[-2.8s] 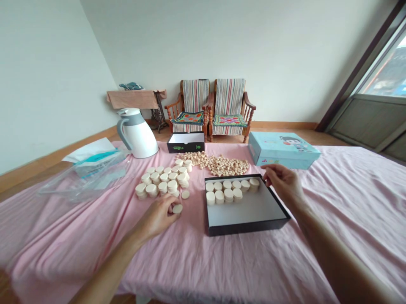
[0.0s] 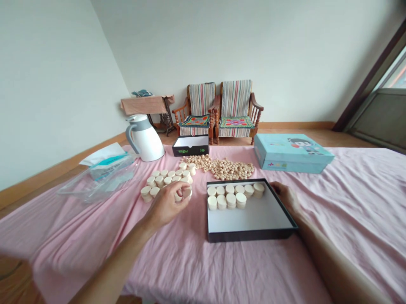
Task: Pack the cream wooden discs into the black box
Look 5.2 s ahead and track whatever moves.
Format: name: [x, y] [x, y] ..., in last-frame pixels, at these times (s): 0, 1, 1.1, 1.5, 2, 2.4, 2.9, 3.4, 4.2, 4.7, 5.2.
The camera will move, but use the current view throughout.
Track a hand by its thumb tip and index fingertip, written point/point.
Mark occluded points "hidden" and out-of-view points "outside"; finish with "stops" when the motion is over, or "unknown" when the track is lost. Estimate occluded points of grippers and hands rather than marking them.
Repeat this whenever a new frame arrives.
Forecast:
cream wooden disc: [187, 192] [221, 190] [221, 189] [222, 190] [222, 190] hidden hidden hidden hidden hidden hidden
left hand: [189, 196]/[192, 189] [222, 192]/[223, 190] [223, 192]/[224, 190] [223, 193]/[225, 189] [216, 193]/[224, 197] [209, 189]/[220, 191] [171, 187]/[180, 189] [170, 189]/[179, 193] stops
right hand: [269, 189]/[266, 189] [269, 187]/[265, 189] [268, 187]/[265, 189] [269, 188]/[265, 189] [269, 189]/[265, 190] [268, 191]/[265, 190] [237, 170]/[235, 171] [194, 169]/[191, 167] [198, 166]/[197, 167] [191, 164]/[187, 164] [197, 167]/[190, 165]

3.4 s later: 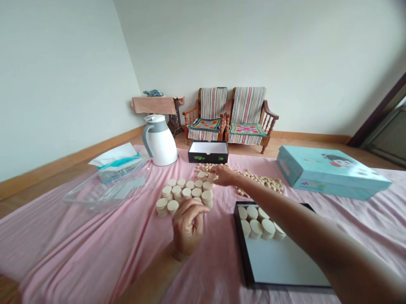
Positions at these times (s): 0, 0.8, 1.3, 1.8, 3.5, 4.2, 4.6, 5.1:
stack of cream wooden discs: [212, 177] [210, 181] [210, 181] [210, 180] [288, 203] [300, 225] [308, 239] [300, 230]
left hand: [200, 209]/[210, 215] [199, 207]/[208, 214] [199, 208]/[209, 215] [200, 208]/[209, 214] [205, 209]/[214, 217] [291, 247]/[308, 250] [288, 241]/[308, 243] [287, 232]/[298, 235]
right hand: [215, 180]/[211, 177] [219, 176]/[217, 177] [214, 174]/[208, 174] [220, 179]/[211, 175] [296, 215]/[285, 208] unknown

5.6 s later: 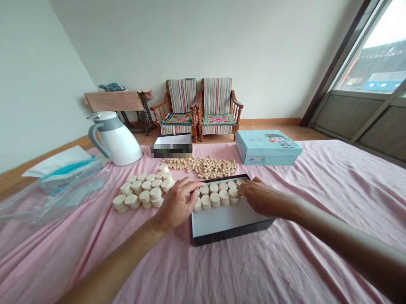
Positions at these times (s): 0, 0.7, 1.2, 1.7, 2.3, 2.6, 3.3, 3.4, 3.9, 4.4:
left hand: [197, 190]/[207, 186] [173, 202]/[181, 199] [173, 203]/[181, 200] [172, 203]/[179, 201] [152, 209]/[161, 212] [141, 209]/[150, 213] [140, 209]/[150, 214] [139, 209]/[149, 214] [135, 206]/[145, 210] [133, 207]/[143, 211]
right hand: [253, 198]/[242, 203] [248, 210]/[239, 213] [223, 215]/[208, 213] [243, 191]/[233, 196] [214, 187]/[208, 191] [186, 183]/[179, 180] [176, 190]/[169, 184] [178, 188]/[170, 183] [169, 189]/[162, 183] [165, 190]/[163, 186]

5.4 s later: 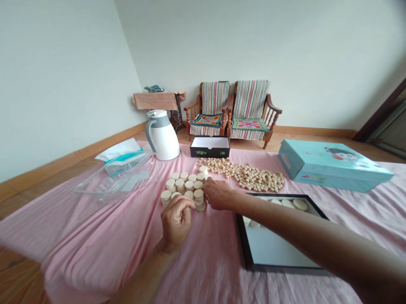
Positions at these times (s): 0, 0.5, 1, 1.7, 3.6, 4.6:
stack of cream wooden discs: hidden hidden hidden [312, 212] [310, 217] [309, 221]
left hand: [185, 205]/[196, 211] [186, 205]/[196, 211] [186, 206]/[196, 211] [193, 207]/[201, 212] [295, 236]/[311, 228] [300, 243]/[304, 239]
right hand: [209, 199]/[207, 194] [211, 202]/[207, 197] [214, 201]/[207, 198] [326, 225]/[305, 214] [342, 248]/[333, 255] [325, 221]/[319, 225]

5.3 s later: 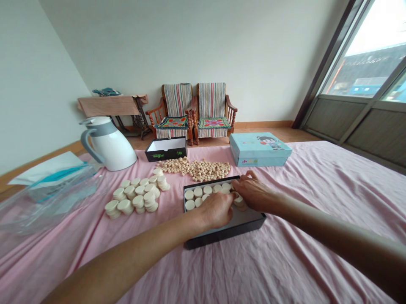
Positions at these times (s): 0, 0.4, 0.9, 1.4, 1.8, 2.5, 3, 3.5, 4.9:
stack of cream wooden discs: [239, 201] [238, 203] [239, 204] [242, 208] stops
left hand: [228, 210]/[236, 202] [228, 212]/[234, 207] [231, 216]/[242, 206] [228, 219]/[244, 212] [228, 219]/[245, 213] [228, 220]/[243, 214] [228, 219]/[245, 213] [228, 220]/[241, 217] [228, 220]/[246, 214]
right hand: [243, 195]/[238, 192] [242, 197]/[237, 196] [244, 201]/[238, 199] [248, 202]/[239, 204] [236, 194]/[234, 194] [235, 195]/[236, 194] [234, 195]/[235, 192] [234, 195]/[234, 192] [238, 191]/[233, 186]

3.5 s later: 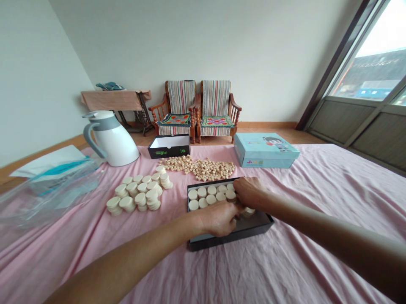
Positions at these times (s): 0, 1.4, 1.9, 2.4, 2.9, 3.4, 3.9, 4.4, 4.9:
stack of cream wooden discs: [249, 211] [248, 210] [246, 208] [245, 202] [241, 196] stops
left hand: [233, 223]/[246, 220] [233, 223]/[252, 217] [233, 221]/[249, 214] [232, 215]/[246, 202] [233, 208]/[243, 197] [232, 209]/[243, 198] [232, 210]/[245, 197] [232, 209]/[244, 198] [231, 209]/[244, 194]
right hand: [239, 197]/[239, 193] [243, 193]/[239, 187] [249, 217]/[262, 232] [235, 223]/[252, 239] [242, 222]/[245, 227] [255, 214]/[250, 217] [256, 211]/[253, 218] [255, 209]/[252, 215] [257, 202]/[251, 208]

